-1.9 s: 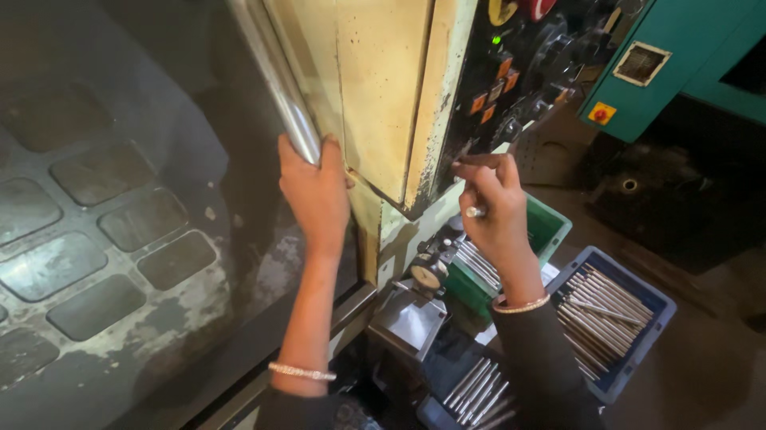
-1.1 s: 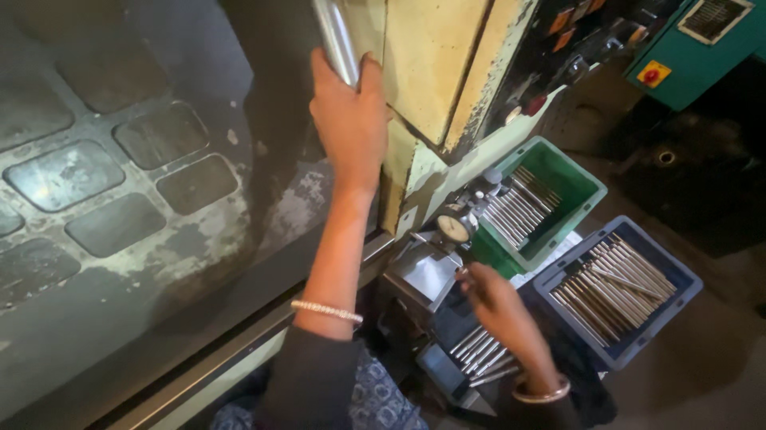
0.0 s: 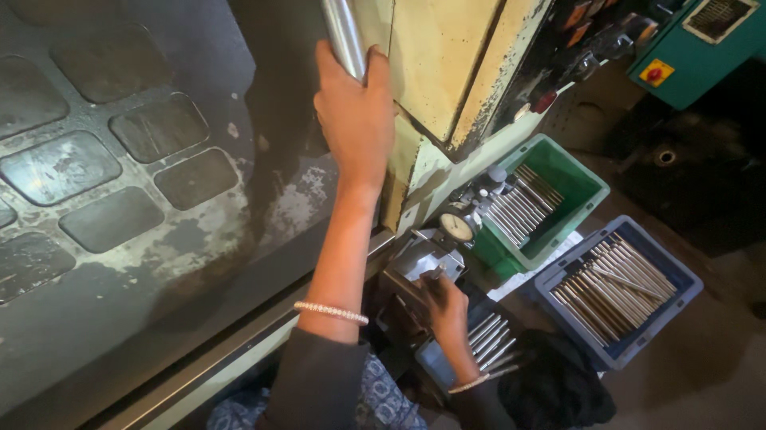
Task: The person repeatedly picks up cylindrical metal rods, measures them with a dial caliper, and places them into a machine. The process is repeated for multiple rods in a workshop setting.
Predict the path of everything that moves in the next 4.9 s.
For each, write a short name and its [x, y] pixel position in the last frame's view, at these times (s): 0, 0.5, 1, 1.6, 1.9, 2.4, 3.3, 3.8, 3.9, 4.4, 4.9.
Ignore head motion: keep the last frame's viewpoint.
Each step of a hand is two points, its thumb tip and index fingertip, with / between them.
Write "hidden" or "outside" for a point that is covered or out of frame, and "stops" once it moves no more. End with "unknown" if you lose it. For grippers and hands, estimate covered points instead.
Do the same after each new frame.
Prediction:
machined steel rod: [433, 284] [436, 259] [442, 254] [445, 255] [459, 244] [465, 241] [427, 286] [429, 279] [427, 271] [410, 287] [407, 294]
keyhole-slot metal snap gauge: hidden hidden hidden hidden hidden hidden [391, 288] [395, 289] [390, 291] [395, 299] [392, 307]
dark slotted metal snap gauge: hidden hidden hidden hidden hidden hidden [375, 292] [387, 331] [378, 340] [371, 346] [367, 349]
left hand: [375, 52]/[353, 53] [376, 54]/[358, 58] [377, 56]/[360, 61] [376, 58]/[358, 59] [380, 58]/[360, 59] [381, 65]/[355, 65] [361, 288]/[372, 274] [381, 291]/[394, 297] [374, 288]/[385, 299] [376, 290]/[389, 301] [377, 293]/[391, 305]
right hand: [425, 286]/[426, 275] [428, 266]/[432, 254] [434, 263]/[437, 249] [441, 259]/[439, 251] [452, 241]/[467, 236] [456, 242]/[466, 236] [411, 288]/[409, 277] [410, 289]/[408, 280] [428, 277]/[411, 272] [422, 294]/[417, 283] [422, 302]/[424, 283]

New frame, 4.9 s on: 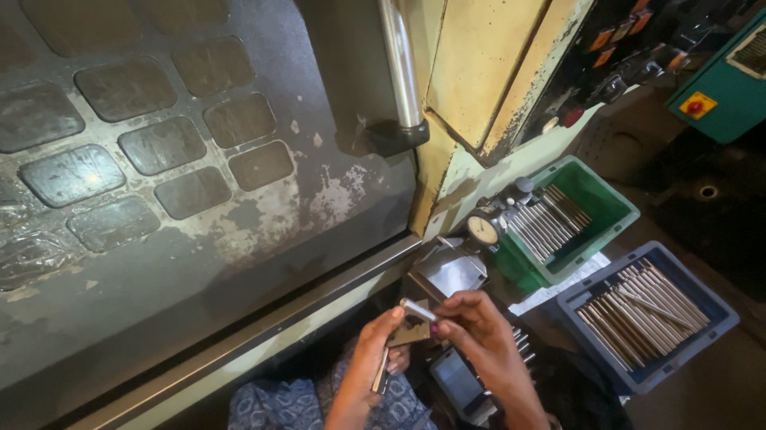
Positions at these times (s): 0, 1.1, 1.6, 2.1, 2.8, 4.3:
machined steel rod: [427, 315] [419, 320] [421, 323] [434, 345] [457, 311] [465, 326]
keyhole-slot metal snap gauge: [410, 327] [406, 330] [409, 330] [392, 294] [388, 290] [378, 366]
dark slotted metal snap gauge: [381, 370] [372, 368] [374, 368] [378, 350] [428, 329] [409, 322]
left hand: [395, 311]/[409, 325] [395, 310]/[406, 327] [396, 308]/[411, 326] [373, 294]/[394, 296] [373, 295]/[386, 282] [398, 320]/[408, 330]
right hand: [443, 325]/[447, 304] [437, 327]/[429, 347] [437, 338]/[417, 332] [409, 364]/[411, 350] [446, 322]/[439, 321] [430, 326]/[443, 334]

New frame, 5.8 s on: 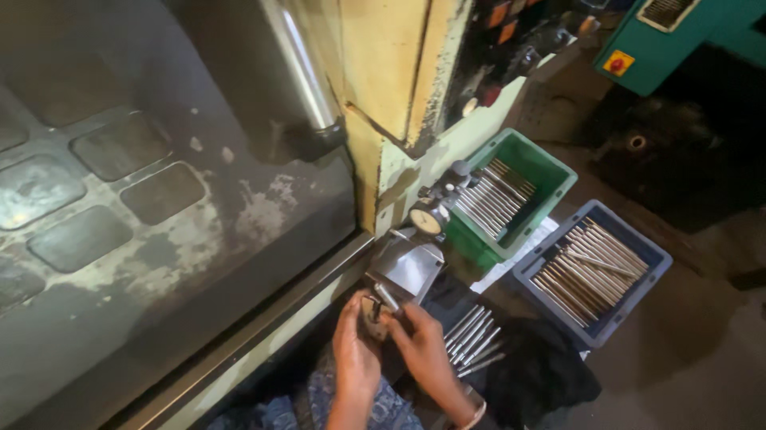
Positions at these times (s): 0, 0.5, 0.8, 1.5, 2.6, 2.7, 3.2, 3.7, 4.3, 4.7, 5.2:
machined steel rod: [393, 302] [430, 242] [436, 248] [474, 217] hidden hidden hidden hidden hidden hidden hidden
steel rod: hidden hidden hidden hidden [446, 333] [441, 335] [419, 312] [410, 316] [299, 316] [197, 186] [149, 159]
left hand: [352, 305]/[362, 290] [366, 323]/[365, 311] [371, 325]/[370, 314] [382, 331]/[384, 322] [406, 332]/[420, 332] [402, 333]/[417, 328] [388, 355]/[398, 318] [396, 383]/[376, 331] [210, 321]/[209, 287] [12, 165]/outside [39, 152]/outside
right hand: [386, 321]/[392, 316] [428, 249]/[434, 244] [439, 248]/[446, 231] [460, 204]/[462, 211] [460, 292]/[467, 294] [455, 298]/[459, 296] [440, 291]/[431, 299] [429, 303]/[416, 312] [275, 321]/[257, 300] [165, 172]/[146, 148] [126, 148]/[95, 118]

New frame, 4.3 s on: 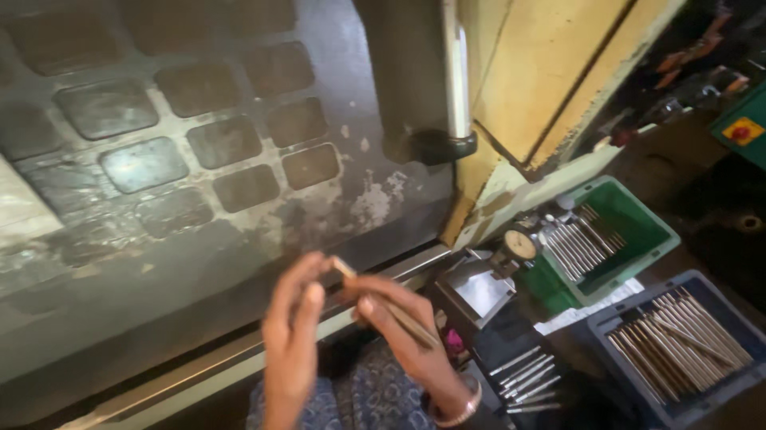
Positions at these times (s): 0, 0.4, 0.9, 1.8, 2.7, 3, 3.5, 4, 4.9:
steel rod: [387, 306] [337, 171] [299, 141] [307, 143] stops
left hand: [316, 288]/[317, 259] [210, 127]/[175, 87] [228, 120]/[183, 74] [229, 123]/[184, 77] [230, 122]/[187, 77] [231, 124]/[187, 78] stops
right hand: [366, 304]/[353, 281] [315, 154]/[311, 132] [284, 130]/[274, 102] [292, 131]/[282, 103] unknown

